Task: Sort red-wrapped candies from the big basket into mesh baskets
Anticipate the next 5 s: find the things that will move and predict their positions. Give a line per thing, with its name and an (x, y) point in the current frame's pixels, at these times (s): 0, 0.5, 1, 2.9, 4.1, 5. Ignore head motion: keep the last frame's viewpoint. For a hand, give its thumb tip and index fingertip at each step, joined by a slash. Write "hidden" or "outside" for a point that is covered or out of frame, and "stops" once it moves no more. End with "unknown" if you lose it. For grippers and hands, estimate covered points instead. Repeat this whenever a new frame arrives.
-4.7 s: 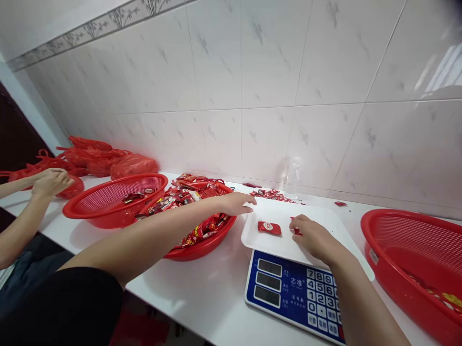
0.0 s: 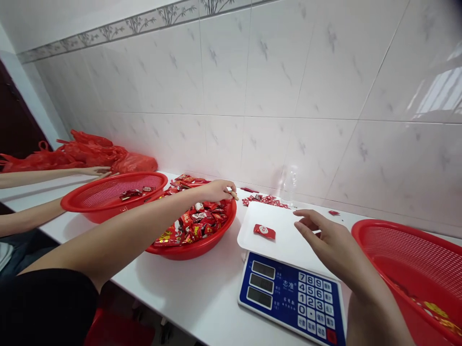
red and yellow candy packet: (231, 192) (276, 229) (296, 236) (294, 231) stops
left hand: (231, 200)/(235, 197) (273, 236)/(272, 214) (286, 228)/(285, 208) unknown
right hand: (298, 222)/(293, 216) (302, 221)/(297, 214) (305, 222)/(299, 215) (298, 225)/(294, 217) (318, 216)/(312, 208) (296, 225)/(303, 198)

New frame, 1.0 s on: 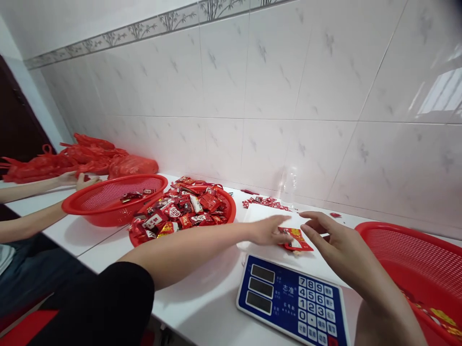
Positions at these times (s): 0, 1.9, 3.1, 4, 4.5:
right hand: (304, 225)/(298, 218) (298, 228)/(293, 219) (318, 219)/(311, 210) (294, 229)/(301, 201) (309, 248)/(315, 219)

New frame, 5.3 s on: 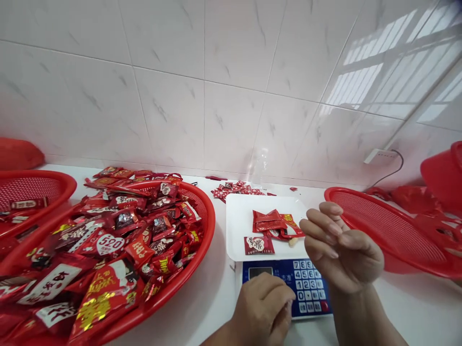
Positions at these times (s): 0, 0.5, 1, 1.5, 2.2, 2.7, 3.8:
plain red candy packet: (269, 221) (269, 221) (269, 221) (269, 221) (267, 227) (262, 228) hidden
left hand: (287, 304)/(297, 304) (279, 286)/(287, 286) (271, 288)/(298, 272) unknown
right hand: (341, 242)/(340, 218) outside/(461, 247) outside/(401, 209) (450, 227)/(372, 191) (273, 236)/(267, 215) (265, 241)/(256, 221) (351, 209)/(344, 200)

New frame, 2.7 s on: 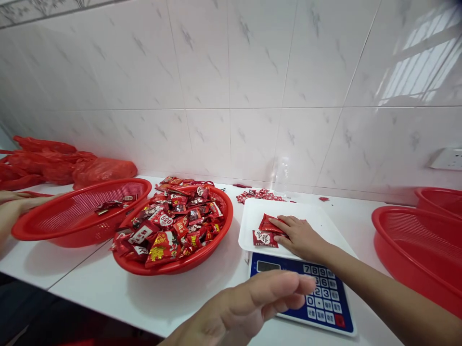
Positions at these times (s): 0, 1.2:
left hand: outside/(287, 287) (251, 239)/(254, 232)
right hand: (274, 236)/(269, 219) (372, 214)/(369, 206)

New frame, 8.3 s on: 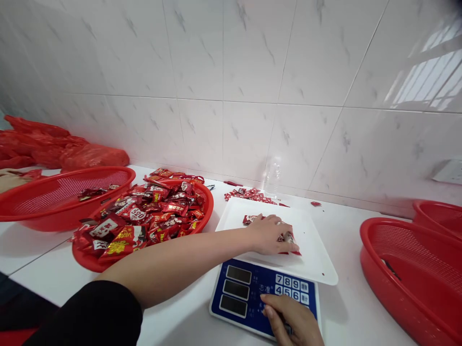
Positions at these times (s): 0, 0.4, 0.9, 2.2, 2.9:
long white and red candy packet: (291, 240) (291, 235) (296, 242) (281, 226) (283, 219)
bunch of small red candies: (282, 238) (265, 237) (273, 239) (273, 229) hidden
left hand: (303, 249)/(294, 236) (262, 215)/(258, 213) (310, 260)/(298, 233) (285, 244)/(285, 220) (284, 230)/(279, 220)

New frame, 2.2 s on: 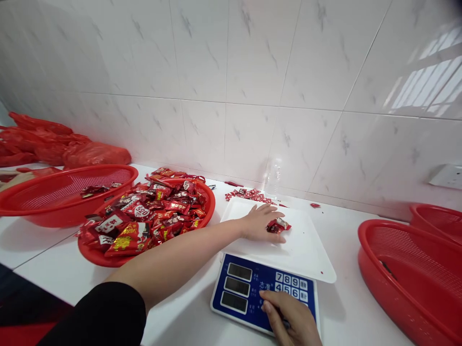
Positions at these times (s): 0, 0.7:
left hand: (285, 242)/(285, 219) (285, 229)/(280, 219)

